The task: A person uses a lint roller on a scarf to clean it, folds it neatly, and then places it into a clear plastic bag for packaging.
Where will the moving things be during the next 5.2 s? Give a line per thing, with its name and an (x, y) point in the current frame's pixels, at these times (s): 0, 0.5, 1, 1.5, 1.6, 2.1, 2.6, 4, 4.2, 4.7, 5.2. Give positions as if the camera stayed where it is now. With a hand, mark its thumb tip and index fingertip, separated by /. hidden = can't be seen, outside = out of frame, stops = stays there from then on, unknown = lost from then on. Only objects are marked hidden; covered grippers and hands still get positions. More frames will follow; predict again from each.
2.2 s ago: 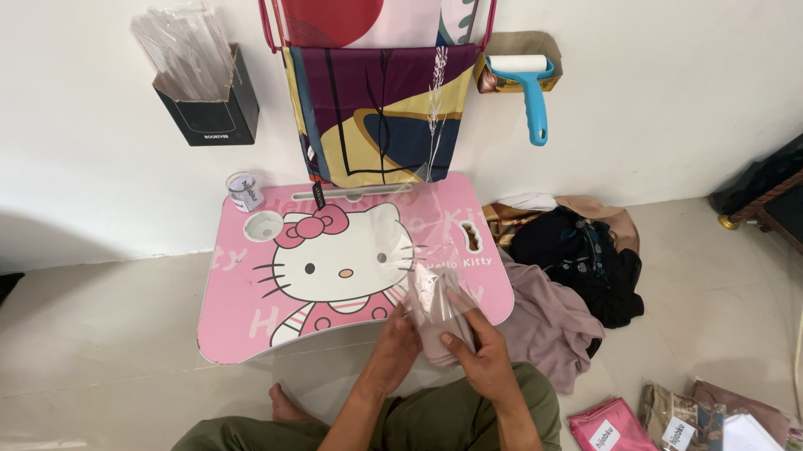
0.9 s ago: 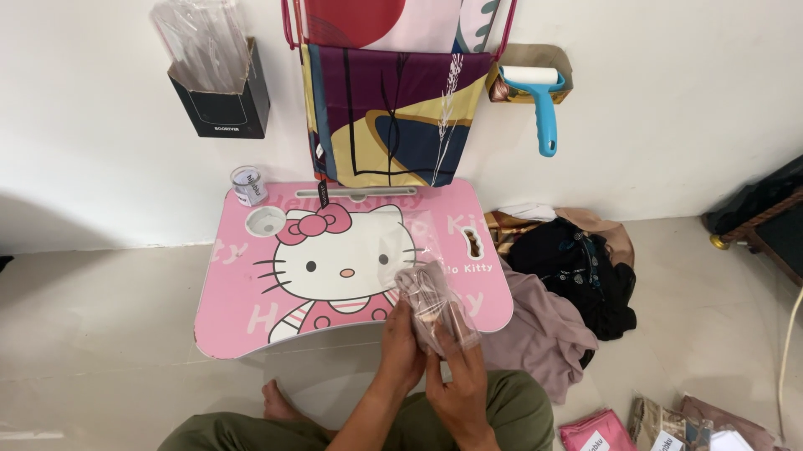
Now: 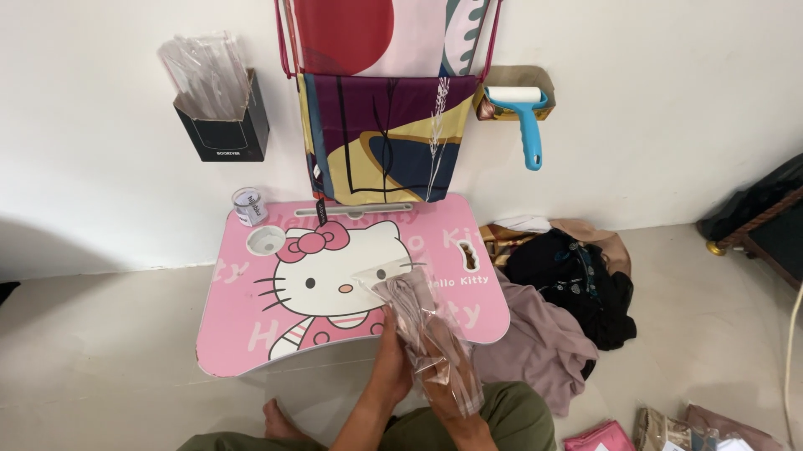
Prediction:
folded mauve scarf: (417, 316) (409, 322) (403, 318) (402, 323) (402, 323) (408, 327) (415, 329) (411, 331) (410, 329) (412, 330) (419, 335)
clear plastic bag with white label: (424, 333) (420, 342) (413, 342) (411, 345) (410, 346) (414, 351) (422, 353) (419, 351) (418, 351) (420, 351) (426, 355)
left hand: (387, 309)/(420, 297) (370, 306)/(420, 294) (351, 304)/(406, 288) (353, 305)/(407, 296) (355, 305)/(404, 302) (365, 310)/(410, 305) (377, 309)/(424, 311) (374, 313)/(408, 305) (364, 309)/(405, 303) (380, 315)/(403, 310) (385, 320)/(427, 313)
right hand: (426, 357)/(422, 326) (423, 361)/(424, 323) (400, 370)/(412, 331) (409, 376)/(405, 351) (404, 379)/(406, 361) (404, 373)/(404, 346) (403, 381)/(403, 334) (404, 371)/(399, 341) (403, 372)/(394, 333) (411, 372)/(406, 328) (407, 378)/(403, 330)

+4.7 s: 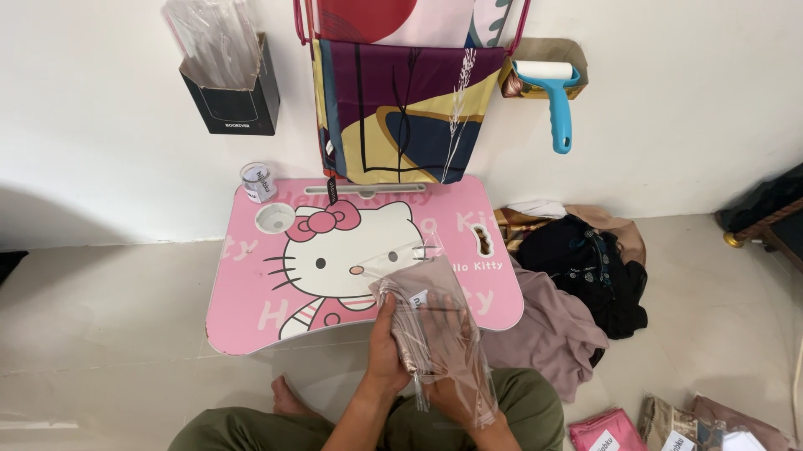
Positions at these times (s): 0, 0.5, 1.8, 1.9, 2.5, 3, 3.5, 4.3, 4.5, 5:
left hand: (392, 295)/(416, 290) (399, 300)/(441, 294) (426, 304)/(408, 275) (408, 298)/(413, 272) (392, 298)/(424, 289) (387, 285)/(399, 290) (402, 305)/(423, 286) (416, 317)/(421, 281) (404, 297)/(411, 268) (376, 309)/(421, 294)
right hand: (423, 353)/(420, 309) (418, 358)/(416, 310) (427, 330)/(428, 295) (424, 331)/(425, 297) (404, 349)/(407, 306) (416, 350)/(412, 308) (408, 338)/(399, 300) (451, 336)/(444, 291) (442, 331)/(443, 287) (410, 347)/(405, 303)

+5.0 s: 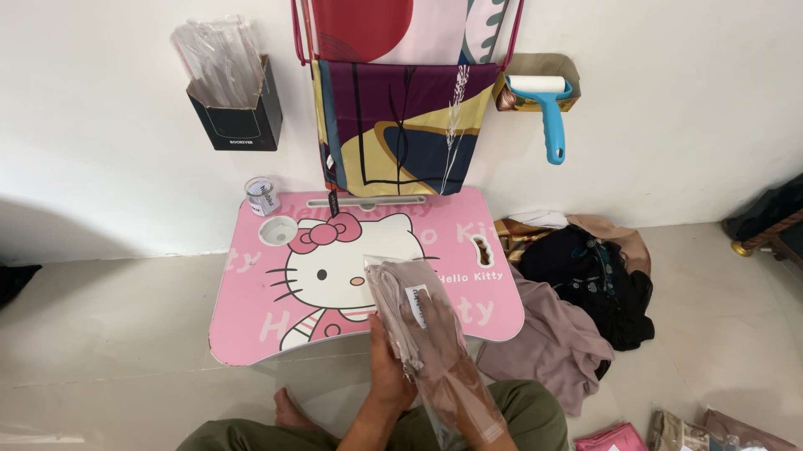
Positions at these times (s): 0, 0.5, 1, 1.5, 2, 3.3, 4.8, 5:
folded mauve scarf: (412, 309) (410, 311) (420, 313) (417, 313) (415, 314) (385, 299) (383, 327) (387, 328)
clear plastic bag with white label: (425, 341) (423, 342) (432, 342) (430, 343) (431, 342) (398, 307) (384, 305) (387, 304)
left hand: (376, 318)/(421, 302) (364, 312)/(412, 286) (371, 309)/(410, 288) (385, 297)/(406, 290) (382, 299)/(402, 287) (354, 317)/(378, 291) (366, 303)/(363, 297) (369, 304)/(363, 297)
right hand: (409, 355)/(404, 311) (413, 341)/(411, 306) (425, 331)/(398, 313) (427, 353)/(411, 319) (443, 358)/(417, 325) (427, 354)/(401, 324) (435, 294)/(429, 288) (429, 297)/(433, 298)

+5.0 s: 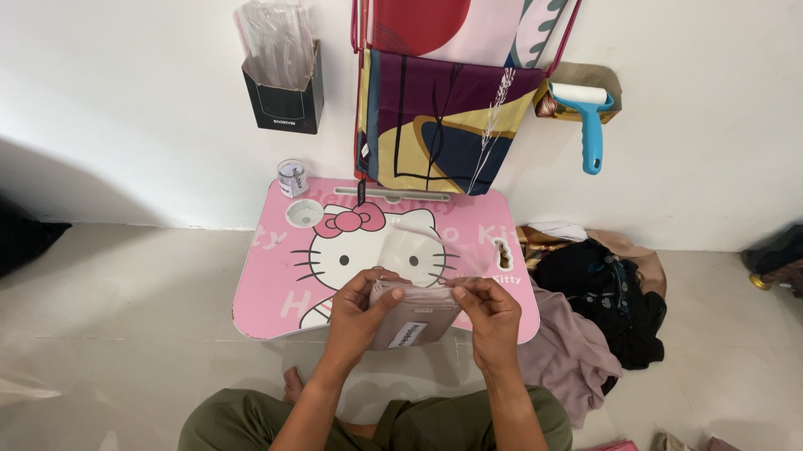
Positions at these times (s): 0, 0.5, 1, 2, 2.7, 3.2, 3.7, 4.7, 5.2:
folded mauve scarf: (414, 316) (418, 318) (419, 304) (414, 260) (409, 277) (409, 273) (417, 271) (412, 267) (412, 267)
clear plastic bag with white label: (417, 293) (419, 291) (422, 282) (414, 252) (410, 283) (410, 279) (420, 277) (413, 272) (412, 272)
left hand: (400, 291)/(394, 283) (385, 278)/(398, 278) (391, 265)/(387, 263) (382, 246)/(382, 248) (372, 296)/(374, 298) (396, 296)/(394, 278) (428, 274)/(420, 249) (416, 264)/(416, 242) (415, 265)/(415, 244)
right hand: (457, 291)/(461, 292) (470, 289)/(470, 295) (468, 273)/(473, 274) (452, 256)/(463, 247) (444, 298)/(453, 291) (444, 294)/(452, 287) (444, 291)/(454, 286) (415, 258)/(417, 240) (413, 258)/(417, 241)

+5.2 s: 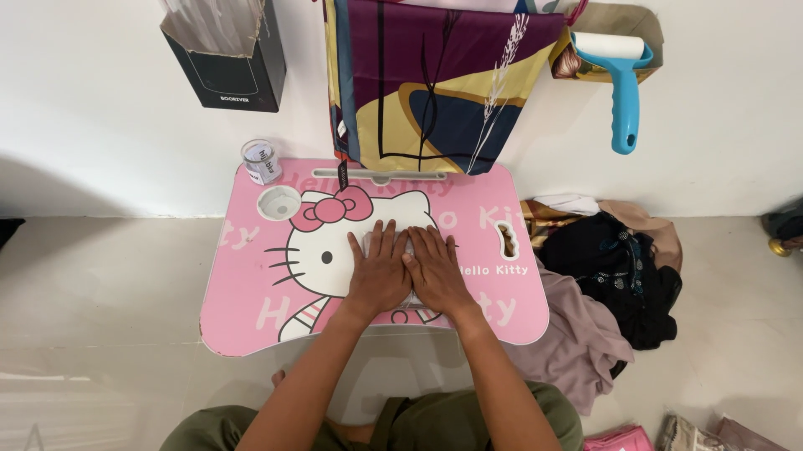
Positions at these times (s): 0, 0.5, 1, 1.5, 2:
folded mauve scarf: (403, 262) (404, 263) (410, 267) (411, 308) (408, 280)
clear plastic bag with white label: (404, 268) (405, 270) (412, 275) (410, 310) (407, 283)
left hand: (406, 261)/(406, 233) (405, 262)/(406, 234) (412, 267)/(406, 242) (414, 345)/(421, 286) (397, 291)/(389, 283)
right hand: (404, 254)/(409, 230) (403, 255)/(408, 232) (409, 307)/(418, 276) (431, 328)/(417, 311) (420, 293)/(428, 276)

